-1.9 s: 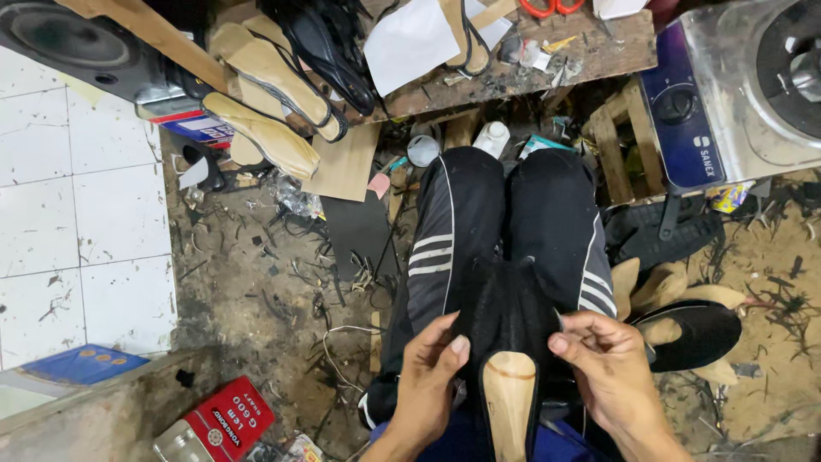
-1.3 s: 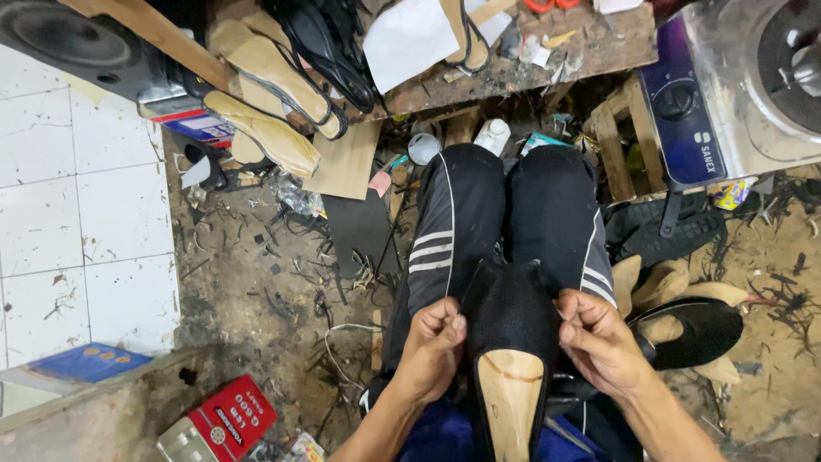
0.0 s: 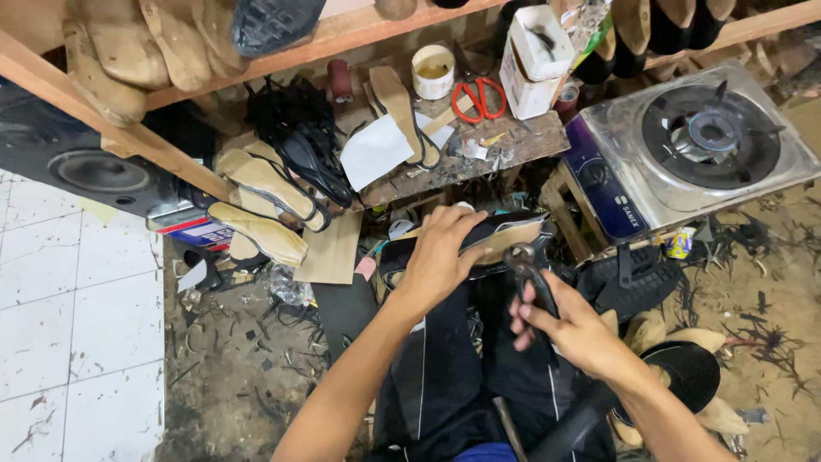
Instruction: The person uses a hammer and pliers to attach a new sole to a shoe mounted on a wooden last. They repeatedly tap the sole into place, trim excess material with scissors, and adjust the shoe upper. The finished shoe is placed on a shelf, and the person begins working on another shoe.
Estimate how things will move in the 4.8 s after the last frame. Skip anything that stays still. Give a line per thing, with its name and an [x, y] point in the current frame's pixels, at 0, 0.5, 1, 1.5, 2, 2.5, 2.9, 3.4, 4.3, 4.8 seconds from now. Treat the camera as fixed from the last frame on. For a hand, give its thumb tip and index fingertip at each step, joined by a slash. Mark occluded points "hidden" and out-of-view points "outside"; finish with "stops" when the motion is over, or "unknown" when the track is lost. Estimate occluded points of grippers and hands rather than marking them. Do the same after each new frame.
black shoe on wooden last: [468, 249] [458, 267] [474, 241] [487, 243] [480, 242] [481, 243] [484, 232] [447, 256] [439, 249] [447, 260]
metal pliers with dark handles: [531, 285] [536, 308] [536, 265] [542, 275] [533, 267] [560, 251] [548, 265] [483, 313] [433, 310] [459, 337]
left hand: [481, 248]/[482, 215] [486, 287]/[490, 251] [487, 248]/[492, 213] [499, 257]/[513, 219] [515, 231]/[508, 210] [510, 254]/[522, 208] [511, 235]/[515, 192] [409, 289]/[386, 263] [396, 298]/[391, 267] [411, 326]/[407, 294]
right hand: [522, 309]/[527, 302] [534, 325]/[518, 314] [525, 287]/[535, 278] [533, 300]/[532, 287] [526, 280]/[538, 270] [542, 265]/[537, 277] [540, 264]/[525, 258] [480, 329]/[476, 329] [432, 329]/[439, 314] [453, 358]/[461, 341]

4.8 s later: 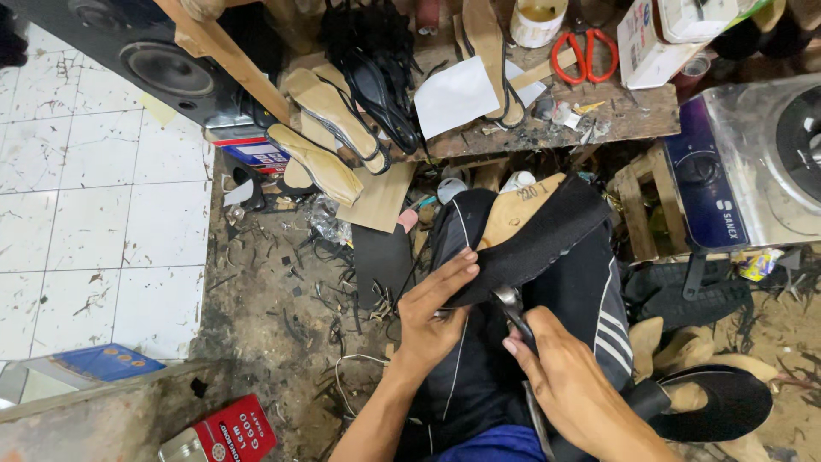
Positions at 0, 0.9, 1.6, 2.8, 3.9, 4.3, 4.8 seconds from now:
black shoe on wooden last: [526, 239] [526, 230] [535, 240] outside [493, 232] [441, 235] [520, 260]
metal pliers with dark handles: [518, 321] [507, 284] [486, 382] hidden [481, 410] [521, 387] [624, 308]
left hand: [469, 299]/[475, 266] [474, 258]/[467, 225] [466, 291]/[473, 239] [520, 389]/[530, 356] [446, 227]/[506, 215] [400, 227]/[449, 208] [438, 273]/[447, 211]
right hand: [508, 341]/[518, 325] [502, 305]/[521, 298] [555, 314]/[569, 294] outside [505, 404]/[500, 383] [531, 396]/[518, 376] [575, 344]/[599, 295]

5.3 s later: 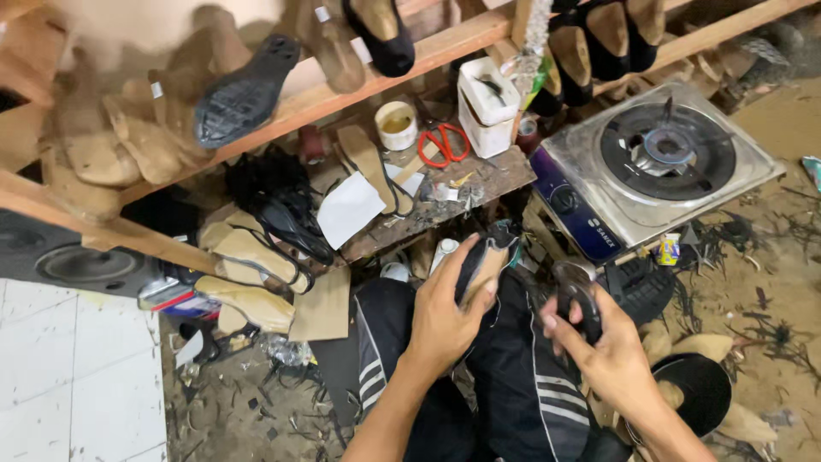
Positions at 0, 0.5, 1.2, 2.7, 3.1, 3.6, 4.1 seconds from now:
black shoe on wooden last: [480, 276] [482, 280] [479, 283] [474, 284] [468, 293] [459, 283] [463, 289]
metal pliers with dark handles: [576, 302] [548, 236] [544, 311] [526, 297] [502, 302] [489, 292] [492, 291]
left hand: [494, 284]/[477, 237] [488, 276]/[493, 244] [488, 286]/[488, 254] [488, 291]/[482, 244] [484, 306]/[483, 246] [466, 293]/[463, 246] [464, 280]/[466, 252]
right hand: [551, 323]/[563, 312] [513, 268]/[534, 248] [550, 340]/[546, 342] [516, 312]/[515, 317] [529, 334]/[527, 311] [519, 308]/[517, 289] [520, 313]/[522, 299]

